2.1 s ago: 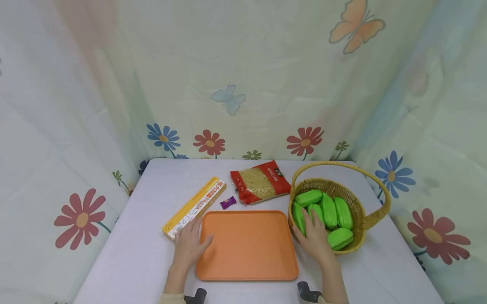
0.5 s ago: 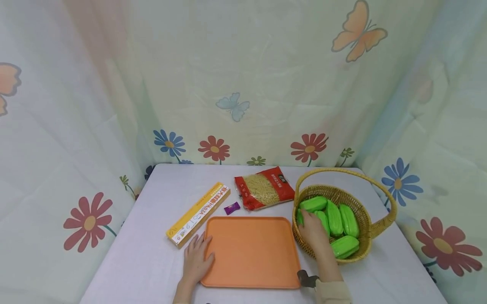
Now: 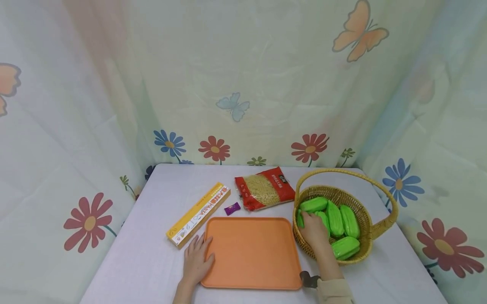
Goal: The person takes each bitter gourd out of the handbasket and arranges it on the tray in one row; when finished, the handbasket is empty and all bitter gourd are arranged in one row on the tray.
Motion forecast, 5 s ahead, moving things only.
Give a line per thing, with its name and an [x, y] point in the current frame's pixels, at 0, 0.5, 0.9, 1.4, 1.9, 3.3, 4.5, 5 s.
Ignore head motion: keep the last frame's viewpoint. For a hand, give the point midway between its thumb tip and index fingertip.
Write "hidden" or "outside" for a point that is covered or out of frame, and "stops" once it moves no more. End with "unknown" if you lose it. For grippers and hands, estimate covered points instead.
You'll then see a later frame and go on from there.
green bitter gourd: [301, 220] [302, 220] [306, 224] [306, 225] [307, 226] [277, 231] [236, 247] [228, 249]
right hand: [310, 220] [312, 218] [316, 213] [314, 214] [317, 214] [286, 220] [247, 234] [238, 237]

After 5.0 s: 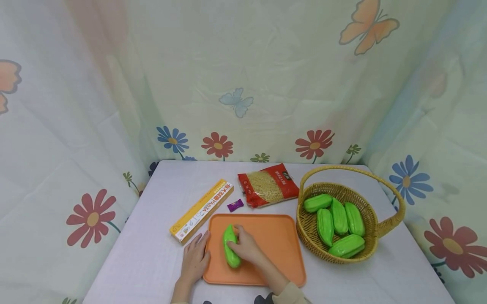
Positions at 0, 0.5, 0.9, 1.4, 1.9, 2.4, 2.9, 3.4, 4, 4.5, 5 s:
green bitter gourd: [231, 247] [228, 245] [224, 245] [217, 250] stops
right hand: [241, 235] [238, 233] [235, 234] [231, 238] [234, 237] [244, 230] [270, 212] [305, 206] [340, 216] [340, 224] [335, 217]

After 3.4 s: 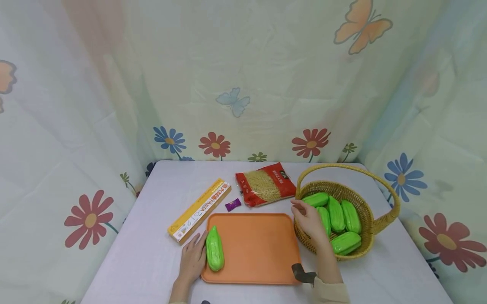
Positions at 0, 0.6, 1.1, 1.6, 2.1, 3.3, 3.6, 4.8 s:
green bitter gourd: [324, 220] [324, 220] [324, 220] [319, 217] [318, 216] [314, 221] [312, 218] [272, 226]
right hand: [302, 204] [337, 214] [337, 221] [332, 215] [326, 216] [329, 210] [329, 206] [287, 213]

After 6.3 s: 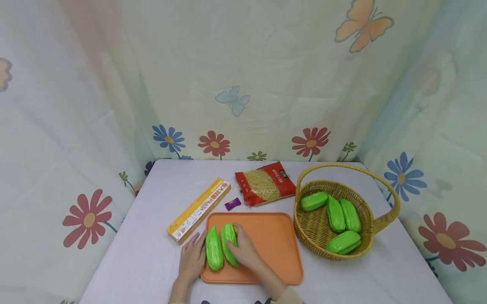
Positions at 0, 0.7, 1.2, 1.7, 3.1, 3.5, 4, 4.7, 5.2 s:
right hand: [241, 232] [241, 235] [243, 236] [247, 231] [324, 192] [338, 193] [338, 193] [334, 191] [330, 193]

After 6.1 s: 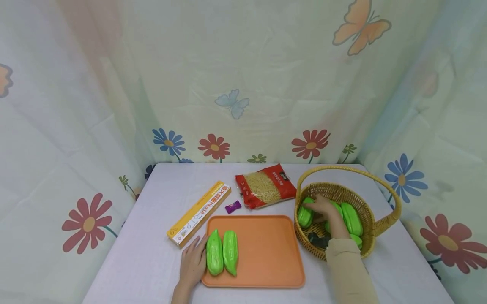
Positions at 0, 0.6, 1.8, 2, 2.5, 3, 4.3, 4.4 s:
green bitter gourd: [306, 213] [306, 212] [304, 206] [299, 209] [284, 221] [266, 233] [245, 249] [245, 249]
right hand: [319, 200] [318, 199] [320, 192] [316, 195] [299, 206] [277, 217] [254, 234] [254, 234]

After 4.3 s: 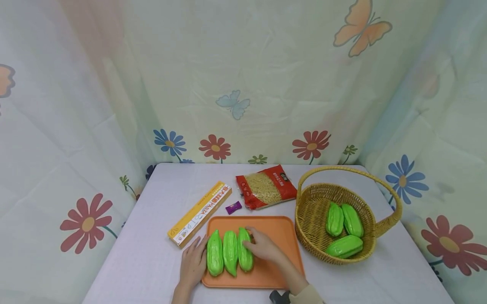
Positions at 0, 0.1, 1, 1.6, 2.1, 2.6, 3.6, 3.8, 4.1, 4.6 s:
green bitter gourd: [353, 220] [353, 220] [353, 220] [353, 220] [353, 220] [353, 220] [348, 221] [347, 221] [341, 221] [333, 219]
green bitter gourd: [335, 220] [335, 220] [335, 220] [335, 220] [335, 220] [335, 220] [335, 220] [333, 219] [324, 217] [312, 215]
right hand: [254, 234] [254, 235] [259, 233] [282, 212] [314, 196] [336, 191] unknown

